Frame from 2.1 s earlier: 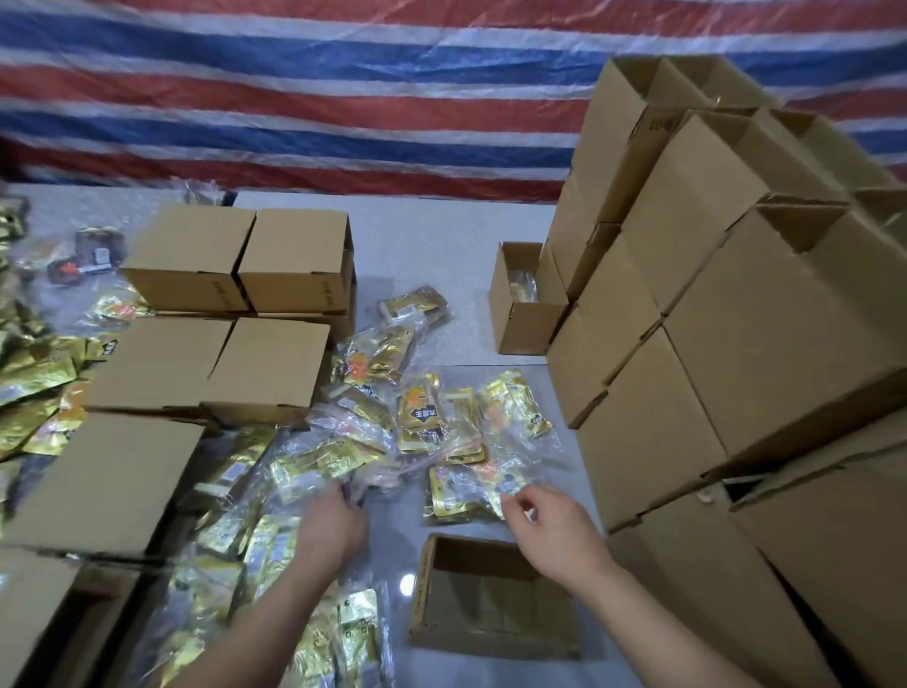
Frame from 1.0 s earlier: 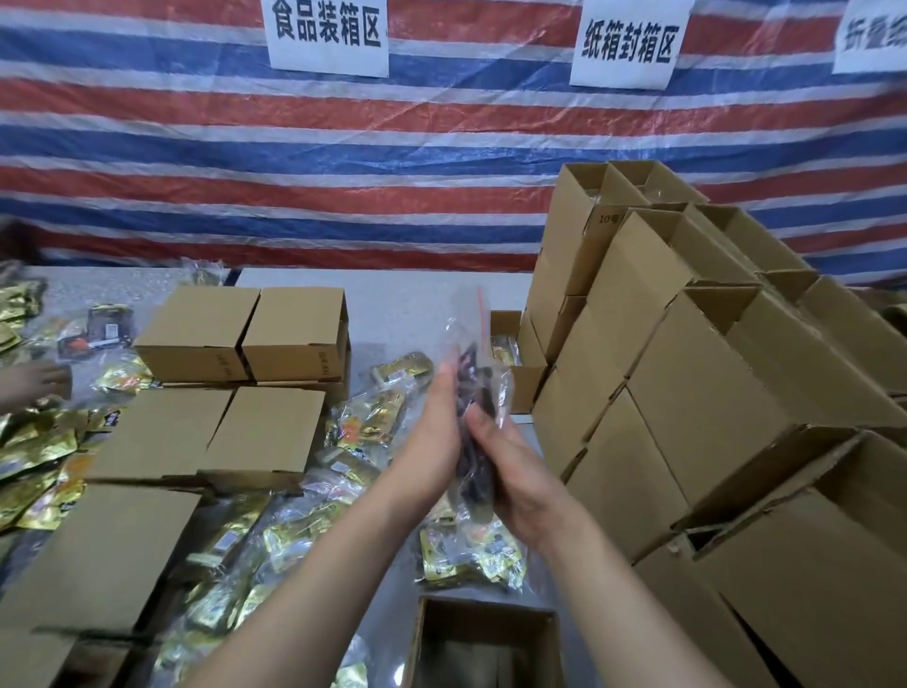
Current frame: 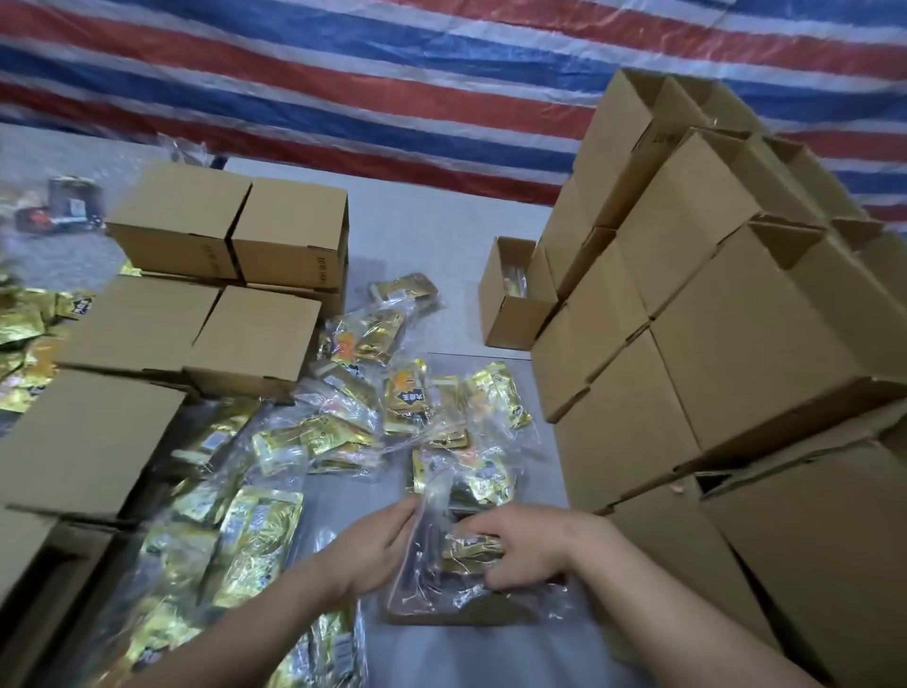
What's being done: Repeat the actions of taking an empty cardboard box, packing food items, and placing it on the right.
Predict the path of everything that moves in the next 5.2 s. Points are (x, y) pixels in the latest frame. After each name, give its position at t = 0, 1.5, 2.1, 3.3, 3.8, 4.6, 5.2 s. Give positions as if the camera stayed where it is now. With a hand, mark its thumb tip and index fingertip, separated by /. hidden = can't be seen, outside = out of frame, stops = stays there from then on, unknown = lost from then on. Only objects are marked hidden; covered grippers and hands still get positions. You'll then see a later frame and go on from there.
small open cardboard box: (468, 579) (471, 581) (469, 581) (476, 554) stops
clear bag of gold snack packets: (468, 556) (442, 587) (440, 584) (458, 576) stops
clear bag of gold snack packets: (405, 396) (405, 396) (405, 396) (412, 375) (417, 383) (519, 310) (586, 390)
left hand: (427, 509)/(433, 497) (428, 529)/(439, 515) (429, 526)/(438, 516) (441, 393)/(407, 378) (420, 396)/(395, 376) (525, 320)/(487, 285) (466, 448)/(454, 410)
right hand: (484, 575)/(449, 527) (433, 574)/(424, 572) (449, 563)/(458, 580) (521, 422)/(505, 450) (522, 419)/(503, 453) (511, 291)/(459, 308) (576, 365)/(548, 354)

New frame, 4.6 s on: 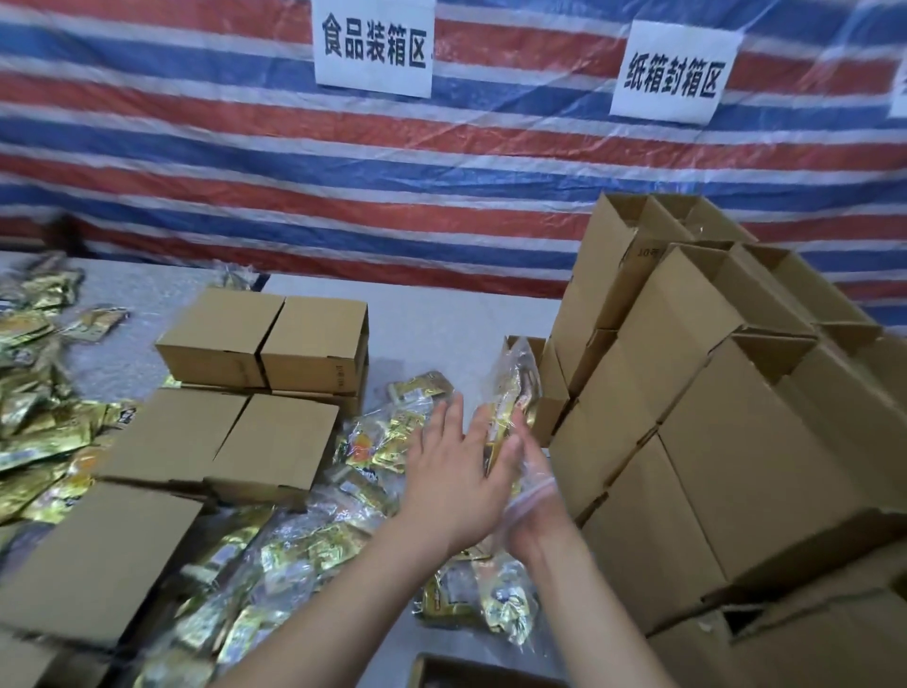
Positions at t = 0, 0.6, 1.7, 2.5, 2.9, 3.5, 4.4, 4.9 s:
small open cardboard box: (485, 675) (485, 675) outside outside outside outside (527, 564) (566, 470)
clear bag of gold snack packets: (510, 426) (578, 514) outside outside outside outside (530, 554) (561, 470)
clear bag of gold snack packets: (517, 501) (517, 501) (517, 501) (517, 501) (517, 501) (517, 501) (515, 484) (513, 475)
left hand: (514, 437)/(483, 396) (465, 572)/(456, 524) (430, 661)/(438, 661) (431, 656)/(438, 656) (431, 654)/(437, 654) (429, 657)/(437, 661) (435, 503)/(446, 500) (527, 531)/(521, 484)
right hand: (501, 408)/(454, 422) (565, 486)/(542, 470) outside outside outside (486, 649)/(488, 657) (585, 567)/(577, 557) (601, 483)/(605, 466)

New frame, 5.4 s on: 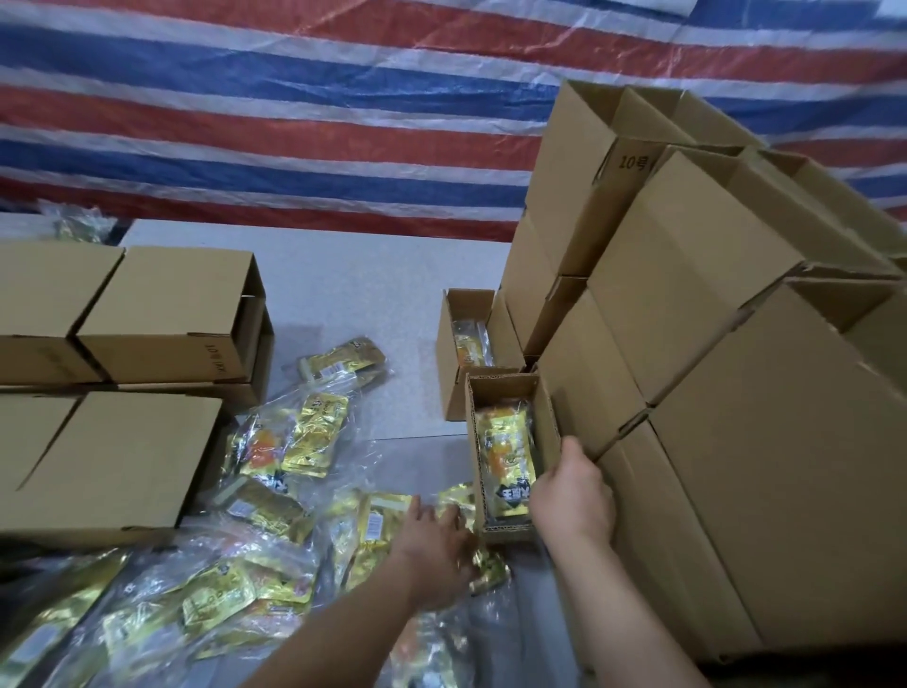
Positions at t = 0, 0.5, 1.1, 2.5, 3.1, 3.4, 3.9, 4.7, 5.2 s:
small open cardboard box: (513, 454) (493, 461) (505, 458) (510, 464) stops
small open cardboard box: (173, 312) (173, 312) (173, 312) (156, 310) (165, 309) (230, 322) (348, 683) outside outside
clear bag of gold snack packets: (371, 536) (364, 575) (373, 563) (371, 569) (371, 569) (371, 569) (371, 569) (371, 569) (380, 551)
clear bag of gold snack packets: (475, 539) (469, 603) (469, 590) stops
left hand: (478, 560)/(470, 523) (456, 623)/(466, 572) (349, 639)/(350, 576) (187, 364)/(145, 313) (201, 316)/(184, 291) (144, 270)/(181, 256) (256, 582)/(290, 599) outside (405, 614)/(369, 536)
right hand: (555, 476)/(556, 458) (530, 462)/(530, 464) (474, 483)/(483, 458) (360, 437)/(379, 389) (364, 422)/(374, 376) (333, 278)/(360, 193) (412, 574)/(418, 577) outside outside

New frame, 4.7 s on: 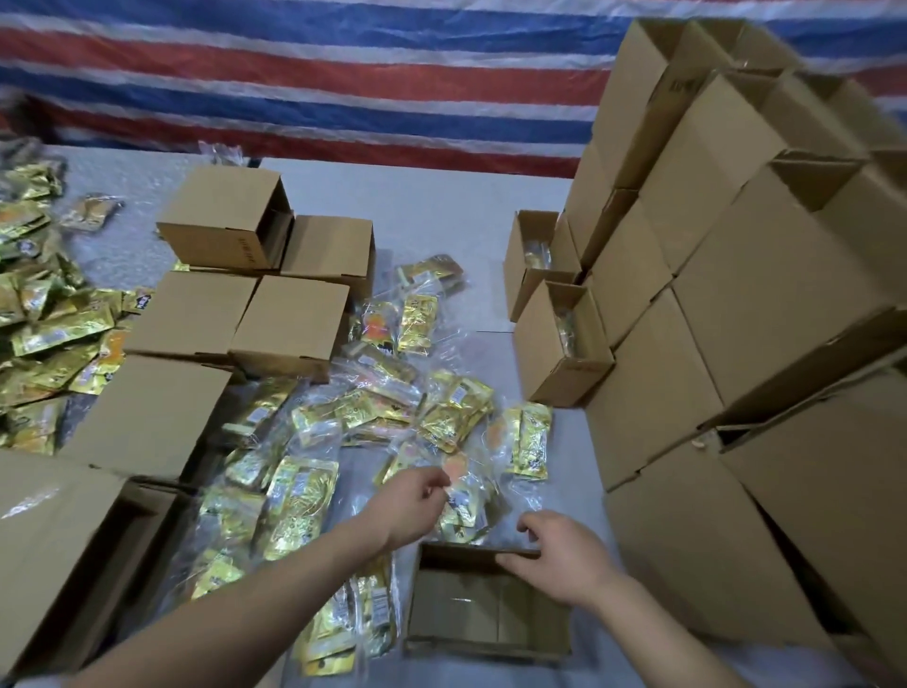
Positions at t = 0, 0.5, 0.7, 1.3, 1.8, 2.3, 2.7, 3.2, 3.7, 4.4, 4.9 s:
small open cardboard box: (489, 601) (489, 576) (489, 576) (489, 576) (489, 576) (484, 596) (472, 588) (476, 585) (480, 583) (474, 570) (479, 559)
clear bag of gold snack packets: (453, 409) (460, 398) (459, 399) (510, 325) (549, 352) (490, 529) (464, 577) (456, 600) (455, 596) (466, 565) (469, 573)
left hand: (440, 487)/(450, 490) (478, 437)/(452, 387) (469, 434)/(453, 383) (530, 331)/(525, 304) (490, 337)/(494, 314) (440, 544)/(447, 538) (440, 525)/(444, 536) (440, 530)/(441, 541) (444, 526)/(448, 532) (440, 518)/(445, 524) (441, 508)/(443, 519)
right hand: (497, 552)/(516, 534) (525, 490)/(525, 489) (522, 488)/(521, 490) (517, 305)/(470, 311) (543, 322)/(490, 343) (476, 569)/(462, 498) (481, 603)/(484, 579) (463, 614)/(461, 565) (472, 623)/(483, 611) (438, 589)/(441, 609) (456, 521)/(475, 504)

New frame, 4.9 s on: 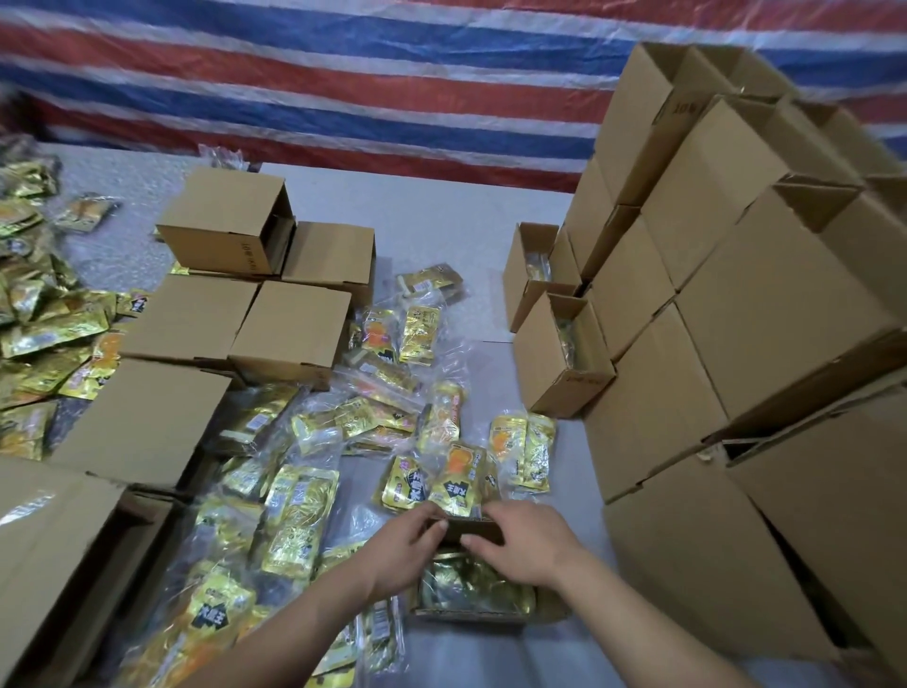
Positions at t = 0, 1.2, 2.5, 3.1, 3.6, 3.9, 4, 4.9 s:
clear bag of gold snack packets: (404, 484) (401, 493) (531, 379) (535, 492) (456, 586) (463, 588) (461, 581) (468, 577)
left hand: (446, 519)/(449, 530) (404, 489)/(402, 486) (480, 393)/(499, 395) (446, 532)/(443, 502) (442, 525)/(446, 535) stops
right hand: (462, 532)/(480, 515) (494, 475)/(493, 468) (564, 364)/(497, 333) (507, 525)/(490, 442) (450, 601)/(432, 580) (464, 618)/(444, 557) (473, 592)/(469, 573) (480, 574)/(491, 591)

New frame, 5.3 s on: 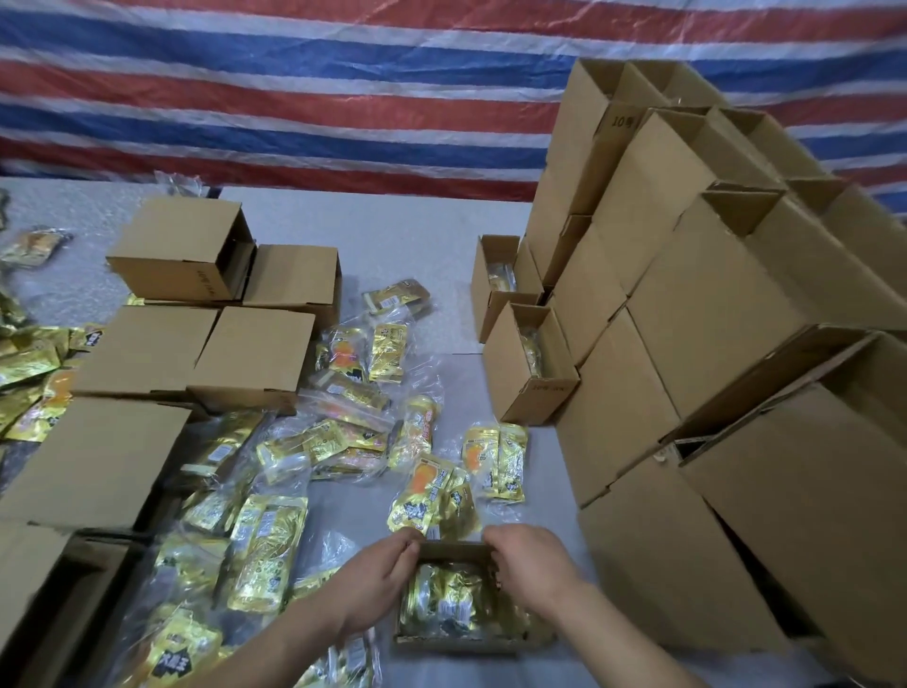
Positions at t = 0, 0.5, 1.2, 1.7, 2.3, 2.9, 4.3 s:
small open cardboard box: (472, 594) (546, 556) (556, 476) (553, 443) (562, 439) (548, 436) (548, 436)
open cardboard box: (50, 603) (50, 603) (50, 603) (50, 603) (50, 603) (50, 603) (305, 479)
clear bag of gold snack packets: (456, 599) (532, 549) (545, 495) (545, 444) (546, 438) (551, 450) (551, 450)
clear bag of gold snack packets: (495, 462) (495, 462) (472, 456) (462, 466) (463, 466) (456, 469) (456, 469)
clear bag of gold snack packets: (432, 499) (432, 499) (416, 523) (408, 528) (405, 529) (394, 516) hidden
left hand: (418, 543)/(425, 554) (466, 479)/(478, 438) (472, 488)/(459, 443) (445, 490)/(454, 451) (448, 495)/(449, 453) (368, 411)/(367, 403) (330, 340)/(355, 326)
right hand: (504, 549)/(490, 554) (603, 552)/(589, 541) (588, 513)/(594, 476) (549, 458)/(566, 435) (531, 468)/(529, 440) (478, 411)/(496, 389) (356, 353)/(344, 323)

